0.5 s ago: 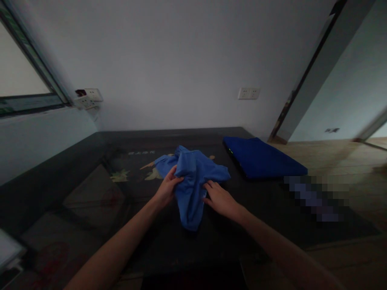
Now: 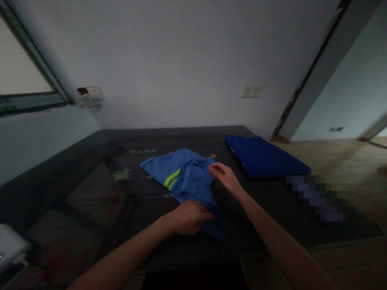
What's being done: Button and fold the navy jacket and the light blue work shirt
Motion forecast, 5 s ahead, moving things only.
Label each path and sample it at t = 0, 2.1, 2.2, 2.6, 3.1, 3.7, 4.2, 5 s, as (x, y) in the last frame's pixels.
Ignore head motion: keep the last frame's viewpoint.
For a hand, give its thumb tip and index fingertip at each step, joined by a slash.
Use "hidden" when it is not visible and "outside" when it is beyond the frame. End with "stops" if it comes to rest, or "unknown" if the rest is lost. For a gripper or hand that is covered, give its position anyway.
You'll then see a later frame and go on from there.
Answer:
light blue work shirt: (187, 179) (199, 83) (197, 90) (191, 190) (193, 199) (191, 195) (188, 193) (192, 200)
left hand: (201, 222)/(217, 222) (104, 21)/(95, 13) (83, 31)/(70, 18) (135, 190)/(133, 175) (160, 183)/(162, 173) (175, 175)/(178, 170) (177, 173)/(178, 172) (187, 191)/(194, 187)
right hand: (210, 170)/(208, 170) (309, 55)/(311, 55) unknown

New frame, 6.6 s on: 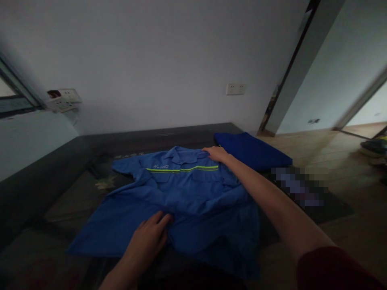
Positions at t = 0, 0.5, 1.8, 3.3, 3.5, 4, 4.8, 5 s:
light blue work shirt: (178, 201) (170, 202) (165, 200) (167, 203) stops
left hand: (161, 231)/(172, 222) (119, 185)/(125, 189) (189, 182)/(192, 178) (197, 187)/(200, 182) (197, 186)/(198, 183) (194, 180)/(195, 179) (189, 175)/(190, 181) (190, 176)/(190, 182)
right hand: (209, 156)/(202, 151) (239, 174)/(234, 168) (204, 170)/(203, 167) (207, 169)/(206, 167) (206, 170)/(207, 168) (199, 169)/(200, 170) (193, 173)/(193, 174) (192, 175)/(191, 175)

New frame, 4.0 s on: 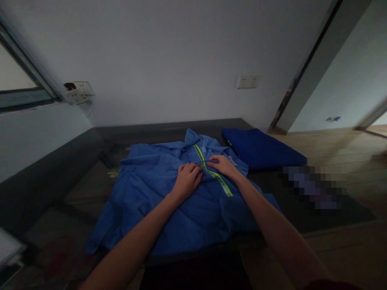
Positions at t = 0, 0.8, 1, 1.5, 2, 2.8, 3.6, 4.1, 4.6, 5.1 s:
left hand: (202, 174)/(203, 173) (197, 169)/(197, 175) (198, 170)/(198, 176) (198, 169)/(196, 176) (197, 170)/(197, 175) (196, 170)/(197, 174) (198, 170)/(198, 166) (185, 165)/(188, 159) (189, 163)/(189, 163) (191, 166)/(193, 168)
right hand: (207, 164)/(207, 165) (201, 167)/(200, 168) (200, 168)/(199, 169) (200, 167)/(201, 169) (199, 165)/(200, 167) (197, 168)/(197, 167) (202, 160)/(202, 161) (217, 148)/(216, 152) (221, 146)/(220, 150) (199, 166)/(194, 161)

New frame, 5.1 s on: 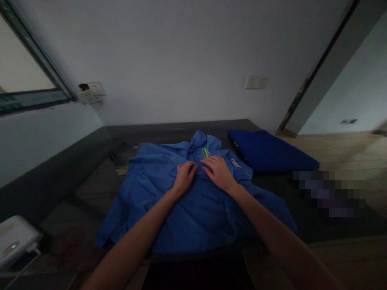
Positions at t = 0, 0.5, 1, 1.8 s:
right hand: (205, 166)/(200, 162) (204, 170)/(204, 170) stops

